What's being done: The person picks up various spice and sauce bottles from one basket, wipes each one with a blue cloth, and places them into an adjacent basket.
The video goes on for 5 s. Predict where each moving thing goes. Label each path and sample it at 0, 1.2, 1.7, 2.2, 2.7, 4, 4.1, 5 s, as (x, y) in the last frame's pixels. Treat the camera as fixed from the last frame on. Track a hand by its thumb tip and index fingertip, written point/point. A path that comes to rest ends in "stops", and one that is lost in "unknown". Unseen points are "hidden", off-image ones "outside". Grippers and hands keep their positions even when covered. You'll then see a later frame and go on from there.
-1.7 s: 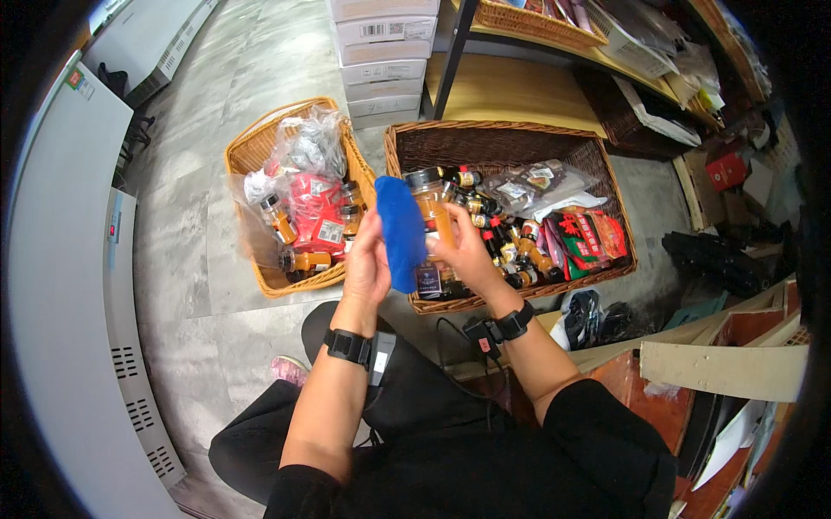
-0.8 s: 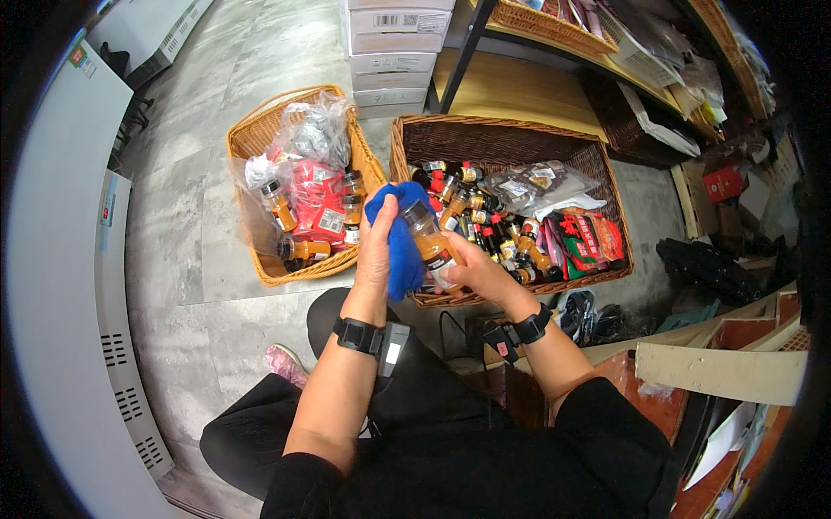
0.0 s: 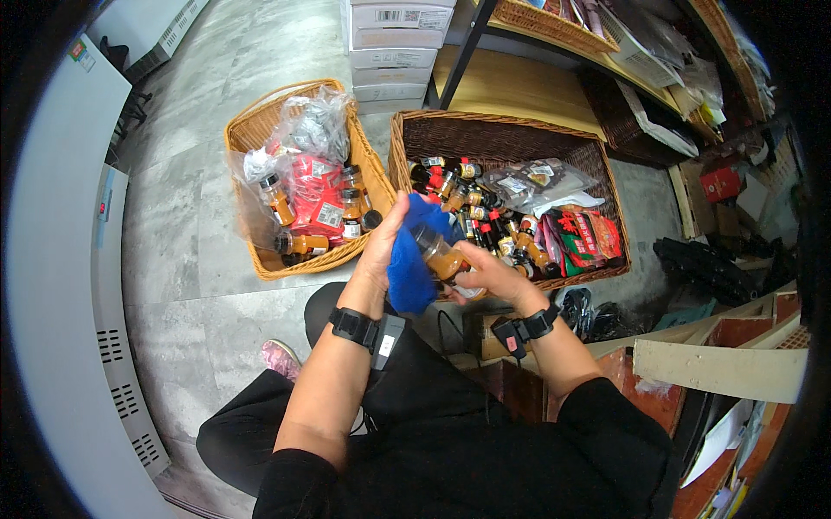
blue cloth: (410, 259) (417, 258) (420, 256) (411, 250) (360, 225) (368, 220) (375, 218) (408, 238)
orange spice jar with black lid: (445, 262) (442, 233) (418, 216) (406, 209) (384, 185) hidden hidden (344, 224)
orange spice jar with black lid: (454, 201) (454, 201) (454, 201) (454, 201) (454, 201) (454, 201) (448, 202) (517, 217)
left hand: (399, 192)/(428, 202) (427, 206)/(437, 197) (394, 197)/(422, 195) (379, 198)/(413, 199) (322, 207)/(338, 197) (322, 205)/(353, 194) (327, 204)/(359, 193) (390, 194)/(418, 191)
right hand: (450, 288)/(440, 266) (432, 187)/(430, 178) (416, 216)/(411, 172) (430, 244)/(406, 234) (373, 187)/(381, 167) (448, 197)/(463, 186) (452, 197)/(466, 185) (418, 207)/(429, 173)

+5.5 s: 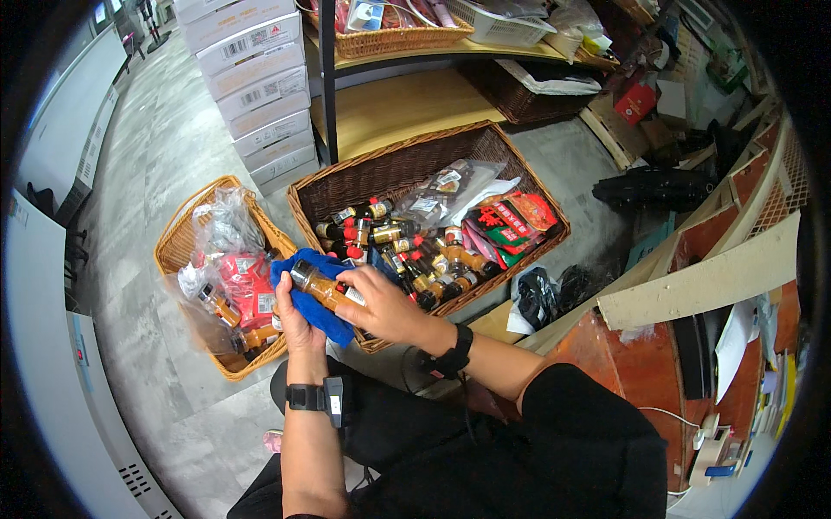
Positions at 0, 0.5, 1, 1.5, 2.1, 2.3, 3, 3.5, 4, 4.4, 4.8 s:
blue cloth: (318, 304) (319, 301) (338, 319) (326, 307) (331, 312) (347, 315) (349, 315) (326, 302) (310, 305) (294, 309) (297, 306)
orange spice jar with black lid: (326, 289) (343, 292) (361, 307) (335, 283) (323, 276) (341, 286) (309, 283) (290, 283) (253, 235) (250, 240) (245, 242)
left hand: (282, 273)/(302, 258) (296, 274)/(301, 257) (300, 271)/(325, 260) (292, 275)/(335, 270) (318, 274)/(322, 256) (335, 274)/(346, 257) (308, 266)/(332, 252) (289, 277)/(299, 268) (267, 301)/(278, 293) (257, 304)/(268, 297) (256, 301)/(278, 287)
right hand: (335, 311)/(339, 270) (357, 321)/(353, 276) (382, 299)/(360, 299) (363, 273)/(341, 290) (333, 268)/(341, 249) (326, 254)/(316, 237) (312, 295)/(287, 260) (321, 283)/(284, 263) (254, 236)/(248, 212) (249, 235)/(250, 216) (302, 209)/(308, 208)

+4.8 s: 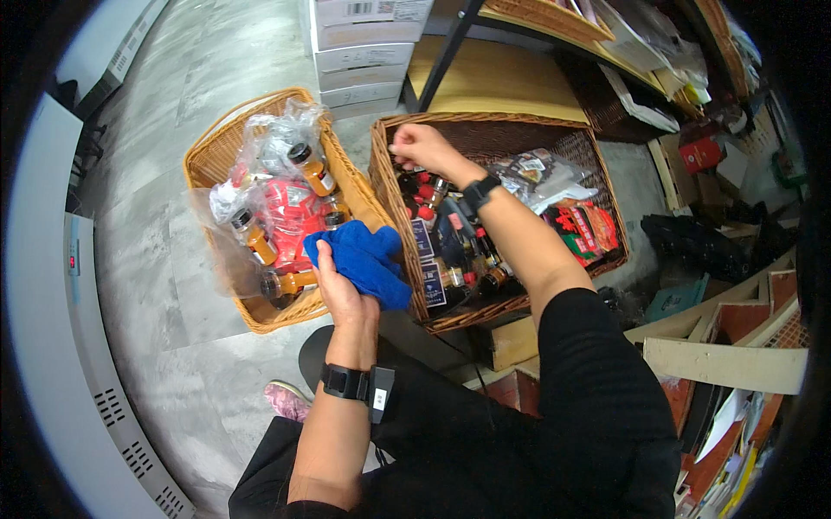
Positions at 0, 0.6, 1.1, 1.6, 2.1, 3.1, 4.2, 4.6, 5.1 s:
blue cloth: (364, 261) (379, 257) (377, 256) (392, 249) (443, 252) (414, 278) (384, 277) (394, 275) (385, 282)
dark sauce bottle with red cap: hidden hidden (419, 186) (444, 164) (469, 213) (436, 207) (397, 263) (414, 288) (412, 272)
left hand: (315, 244)/(344, 232) (333, 235)/(358, 225) (342, 233)/(353, 226) (355, 222)/(375, 211) (440, 233)/(437, 199) (396, 228)/(401, 216) (368, 228)/(370, 218) (346, 228)/(387, 219) (360, 222)/(366, 226)
right hand: (390, 149)/(398, 150) (422, 194)/(435, 182) (415, 194)/(425, 185) (467, 160)/(472, 154) (467, 201)/(461, 190) (416, 239)/(432, 196) (410, 288)/(413, 262) (432, 268)/(412, 313) (414, 304)/(431, 272)

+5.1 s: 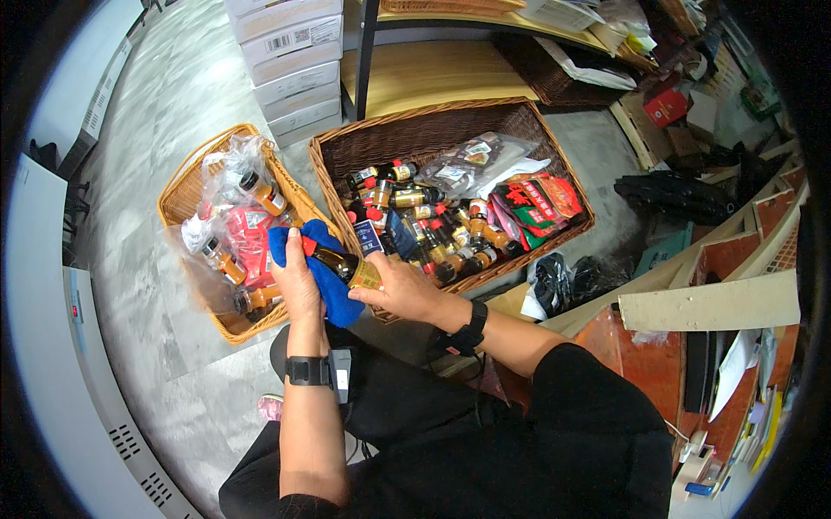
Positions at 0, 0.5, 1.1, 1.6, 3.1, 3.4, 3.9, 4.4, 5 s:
blue cloth: (325, 279) (329, 266) (349, 272) (357, 274) (332, 264) (324, 267) (329, 266) (337, 264) (356, 277)
dark sauce bottle with red cap: (347, 266) (347, 248) (333, 217) (341, 205) (284, 194) stops
orange spice jar with black lid: (479, 262) (479, 262) hidden hidden hidden hidden (454, 271) (455, 239) (386, 243)
left hand: (292, 230)/(301, 233) (311, 225)/(305, 226) (355, 233)/(343, 212) (355, 229)/(355, 214) (290, 246)/(310, 242) (282, 245)/(307, 239) (291, 238)/(310, 237) (300, 235)/(318, 234) (361, 250)/(368, 228)
right hand: (354, 296)/(369, 264) (358, 273)/(375, 252) (358, 222)/(353, 203) (295, 161)/(296, 160) (266, 181)/(261, 167) (350, 161)/(352, 160) (442, 278)/(437, 267) (449, 241)/(437, 237) (392, 198)/(371, 202)

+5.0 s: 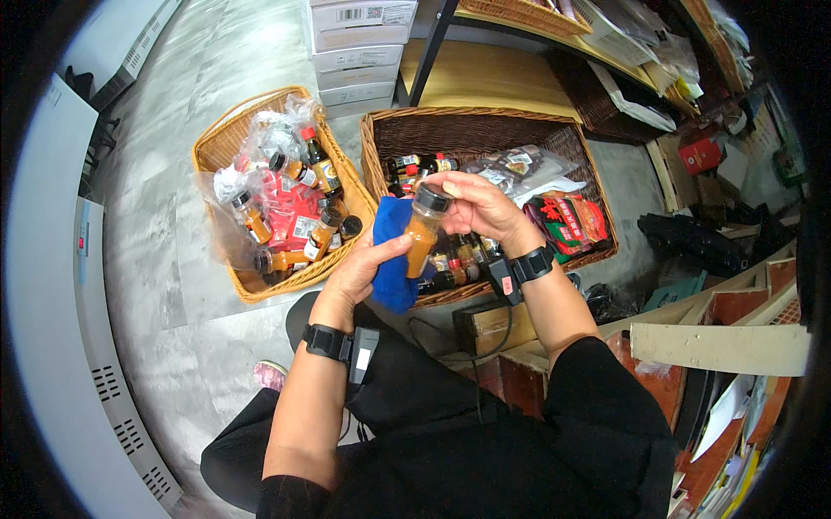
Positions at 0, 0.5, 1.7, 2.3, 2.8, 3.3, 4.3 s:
blue cloth: (393, 256) (388, 256) (401, 255) (376, 215) (396, 241) (398, 258) (393, 253)
orange spice jar with black lid: (423, 230) (413, 228) (403, 237) (424, 216) (410, 246) (427, 256) (371, 221)
left hand: (406, 229)/(412, 211) (407, 227)/(401, 209) (372, 204)/(402, 208) (365, 207)/(374, 199) (402, 219)/(396, 212) (372, 204)/(395, 200) (365, 204)/(378, 193)
right hand: (444, 185)/(420, 185) (402, 201)/(417, 185) (395, 258)/(408, 204) (411, 209)/(422, 191) (411, 261)/(409, 222) (434, 237)/(414, 253) (405, 205)/(407, 188)

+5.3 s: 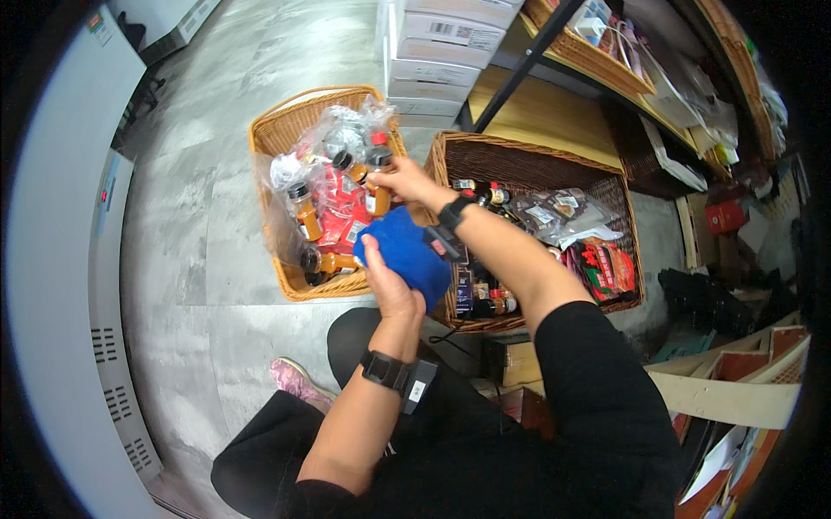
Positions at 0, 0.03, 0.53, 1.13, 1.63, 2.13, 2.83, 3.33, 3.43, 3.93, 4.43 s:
blue cloth: (408, 253) (403, 256) (403, 259) (425, 260) (440, 261) (448, 262) (486, 290) (472, 280) (478, 275) (460, 278) (457, 276)
orange spice jar with black lid: (558, 284) (558, 284) (558, 284) (558, 284) (549, 271) (556, 249) (534, 252) (533, 261) (540, 250) (517, 239) (491, 228)
left hand: (358, 238)/(389, 226) (359, 238)/(390, 227) (355, 236)/(385, 224) (389, 226)/(415, 216) (410, 226)/(435, 221) (424, 225)/(446, 224) (473, 235)/(489, 236) (476, 238)/(486, 238) (498, 255)/(493, 235) (466, 240)/(467, 237) (450, 234)/(456, 222)
right hand: (365, 182)/(371, 177) (365, 184)/(371, 180) (368, 179)/(373, 182) (547, 275)/(539, 272) (536, 285)/(526, 280) (537, 254)/(542, 233) (515, 245)/(521, 211) (510, 243)/(515, 216) (511, 230)/(516, 213) (488, 239)/(486, 215) (469, 237)/(479, 202)

